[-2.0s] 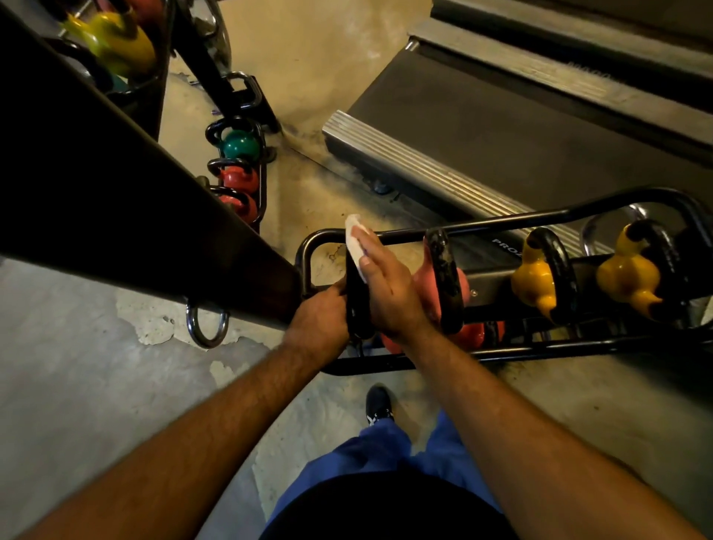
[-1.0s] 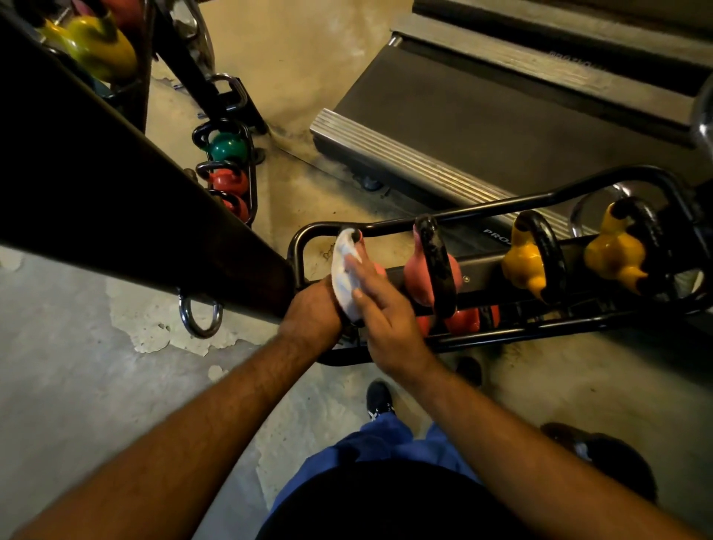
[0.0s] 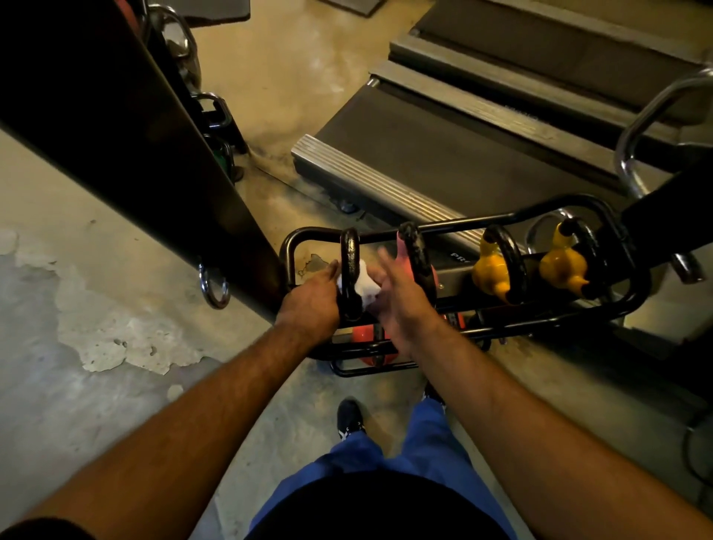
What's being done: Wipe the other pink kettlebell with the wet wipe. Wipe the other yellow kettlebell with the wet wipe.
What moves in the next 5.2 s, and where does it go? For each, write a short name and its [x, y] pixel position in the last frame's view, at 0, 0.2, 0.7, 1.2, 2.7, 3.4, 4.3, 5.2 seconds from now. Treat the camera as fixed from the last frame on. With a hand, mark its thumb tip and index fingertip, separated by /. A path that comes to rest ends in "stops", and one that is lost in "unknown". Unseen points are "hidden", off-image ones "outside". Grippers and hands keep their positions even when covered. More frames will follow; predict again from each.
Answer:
white wet wipe: [362, 284] [358, 274] [355, 257] [364, 284] [367, 309] [385, 316] [471, 309] [424, 231]
left hand: [349, 296]/[341, 255] [349, 292]/[343, 260] [345, 297]/[342, 286] [348, 292]/[346, 251] [345, 297]/[343, 259] [350, 307]/[343, 269] [402, 325]/[411, 307] [421, 264]/[417, 244]
right hand: [376, 250]/[343, 269] [396, 223]/[349, 261] [378, 191]/[343, 248] [366, 244]/[348, 263] [368, 293]/[353, 298] [391, 312]/[397, 282] [479, 302]/[469, 297] [445, 234]/[424, 224]

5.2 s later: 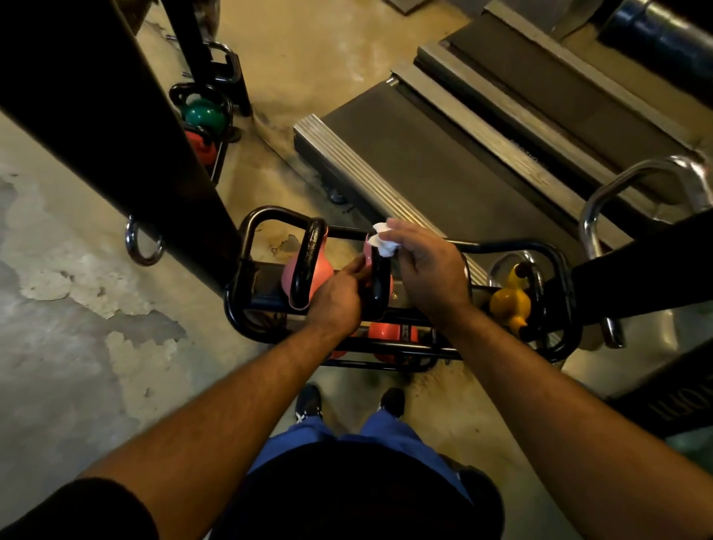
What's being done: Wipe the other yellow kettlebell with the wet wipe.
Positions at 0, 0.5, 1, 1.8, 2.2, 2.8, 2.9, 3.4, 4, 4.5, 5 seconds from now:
white wet wipe: [384, 239] [371, 264] [404, 264] [372, 240] [365, 239] [372, 259] [369, 289] [373, 284] [373, 297] [362, 245] [357, 229]
left hand: [375, 271]/[378, 250] [371, 273]/[373, 252] [394, 297]/[397, 262] [376, 275]/[376, 256] [372, 273]/[376, 253] [374, 286]/[369, 259] [372, 287]/[372, 260] [370, 273]/[367, 255] [369, 278]/[370, 258] [368, 278]/[373, 262] [384, 292]/[386, 269]
right hand: [402, 247]/[386, 233] [373, 262]/[368, 259] [408, 279]/[404, 267] [375, 260]/[369, 252] [372, 255]/[366, 255] [382, 288]/[370, 273] [378, 327]/[364, 313] [385, 317]/[371, 298] [391, 324]/[367, 309] [367, 274]/[357, 260] [368, 245]/[357, 227]

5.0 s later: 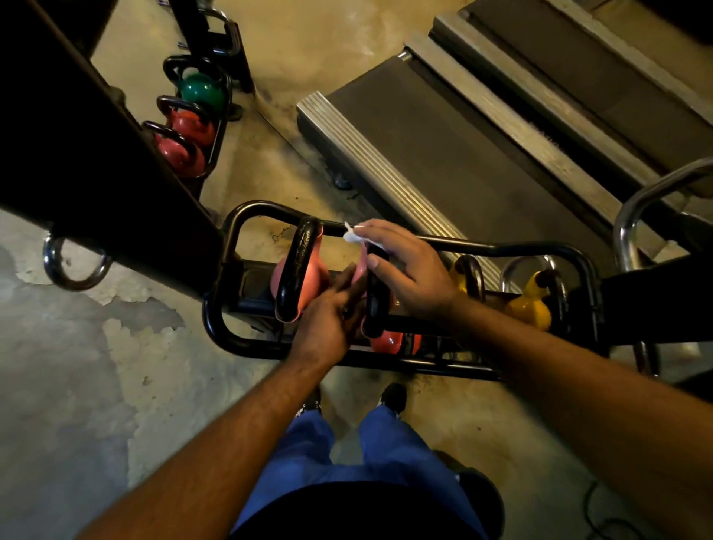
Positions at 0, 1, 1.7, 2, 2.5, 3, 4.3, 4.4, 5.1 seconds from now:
white wet wipe: [354, 234] [368, 239] [384, 219] [375, 248] [385, 279] [381, 336] [403, 273] [406, 283] [392, 301]
left hand: [384, 305]/[387, 279] [359, 313]/[354, 304] [362, 284]/[368, 266] [361, 294]/[365, 274] [365, 291]/[377, 286] [369, 298]/[380, 295] [364, 295]/[372, 279] [364, 298]/[375, 279] [361, 301]/[369, 274]
right hand: [367, 254]/[355, 231] [366, 292]/[371, 244] [386, 262]/[386, 222] [363, 312]/[374, 256] [360, 337]/[385, 278] [354, 372]/[391, 313] [408, 280]/[414, 268] [403, 293]/[412, 265] [383, 303]/[374, 282]

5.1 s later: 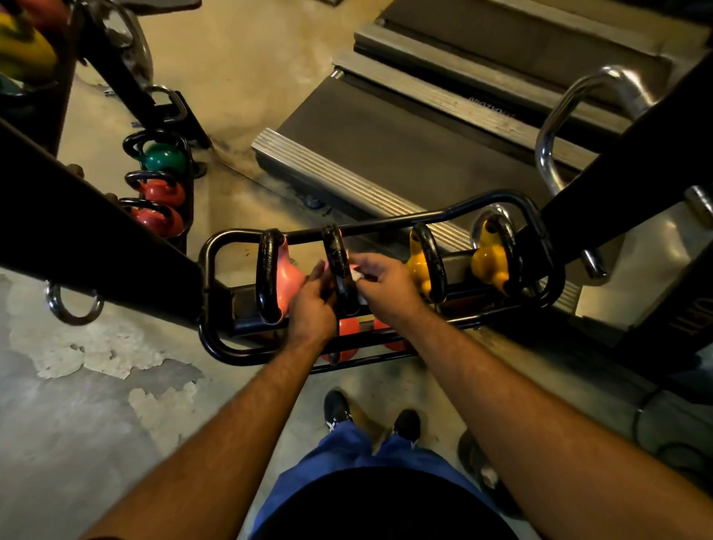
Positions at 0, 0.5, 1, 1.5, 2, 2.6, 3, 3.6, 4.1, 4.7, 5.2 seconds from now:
white wet wipe: [358, 278] [342, 287] [374, 297] [364, 281] [362, 284] [348, 278] [330, 248] [350, 284] [334, 257] [371, 294] [383, 299]
left hand: [335, 289]/[336, 264] [337, 292]/[338, 270] [340, 288]/[341, 263] [337, 287]/[334, 260] [340, 292]/[338, 266] [335, 282]/[342, 265] [341, 283]/[348, 257] [339, 286]/[339, 259] [338, 282]/[347, 271] [338, 282]/[338, 268] [328, 303]/[323, 283]
right hand: [351, 283]/[337, 266] [354, 231]/[320, 275] [359, 298]/[339, 287] [360, 288]/[352, 277] [358, 290]/[344, 283] [340, 236]/[325, 263] [335, 205]/[319, 236] [363, 245]/[337, 267] [349, 232]/[330, 250] [375, 293]/[361, 280] [386, 299]/[389, 272]

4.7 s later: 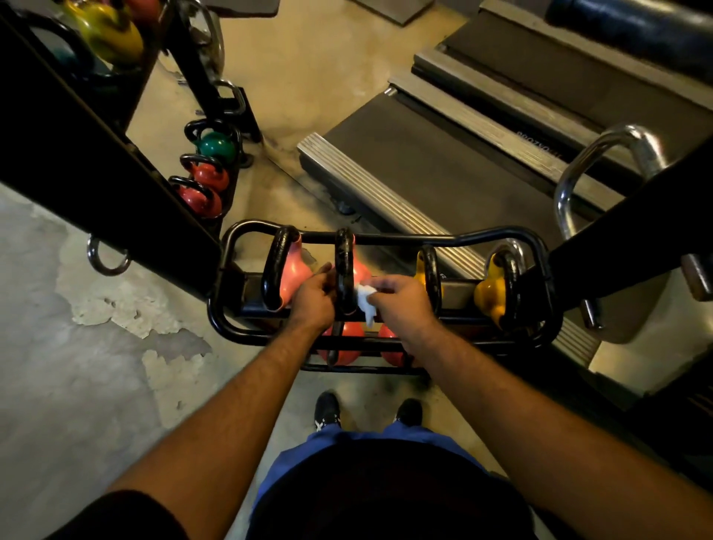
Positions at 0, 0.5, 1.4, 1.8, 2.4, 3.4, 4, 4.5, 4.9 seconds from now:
white wet wipe: [367, 302] [375, 308] [450, 300] [424, 283] [431, 270] [423, 252] [424, 277] [431, 289] [425, 262]
left hand: [340, 285]/[343, 272] [325, 302]/[325, 283] [412, 310]/[416, 299] [421, 286]/[428, 275] [435, 279]/[439, 265] [428, 291]/[428, 271] [431, 287]/[431, 271] [429, 287]/[429, 267] [433, 288]/[429, 265]
right hand: [369, 301]/[360, 287] [378, 309]/[385, 284] [458, 304]/[444, 293] [442, 306]/[424, 293] [435, 312]/[426, 284] [432, 274]/[423, 263] [438, 305]/[425, 288] [440, 327]/[424, 310] [426, 278]/[422, 275]

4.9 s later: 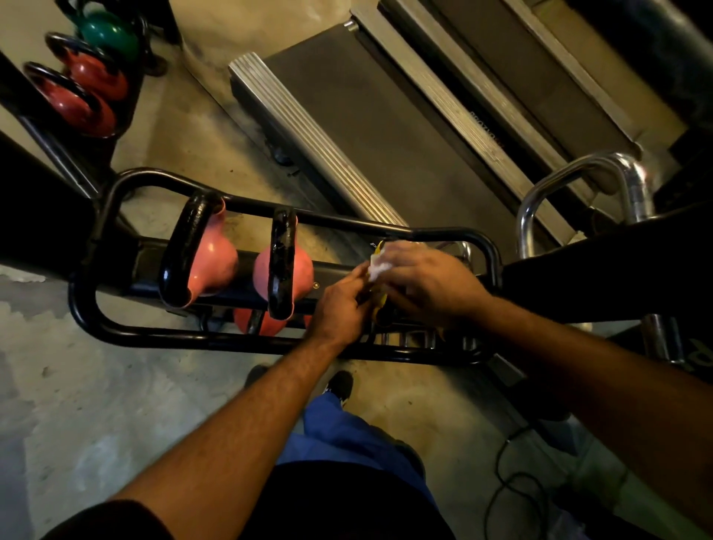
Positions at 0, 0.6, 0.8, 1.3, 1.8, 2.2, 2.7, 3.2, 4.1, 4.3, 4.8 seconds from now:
white wet wipe: [381, 263] [371, 260] [378, 240] [380, 233] [383, 239] [401, 237] [392, 236] [399, 239] [404, 304] [404, 322] [398, 301]
left hand: [383, 291]/[382, 262] [377, 291]/[381, 272] [376, 292]/[381, 262] [362, 295]/[374, 264] [365, 298]/[370, 278] [364, 299]/[375, 269] [359, 296]/[364, 286] [366, 297]/[370, 275] [374, 299]/[382, 277] [370, 300]/[377, 275] [390, 299]/[383, 288]
right hand: [381, 284]/[374, 277] [377, 272]/[369, 269] [382, 254]/[374, 243] [384, 252]/[370, 235] [387, 268]/[378, 237] [396, 269]/[392, 240] [378, 269]/[383, 234] [389, 275]/[392, 239] [382, 355]/[399, 302] [376, 357]/[388, 312] [377, 351]/[390, 301]

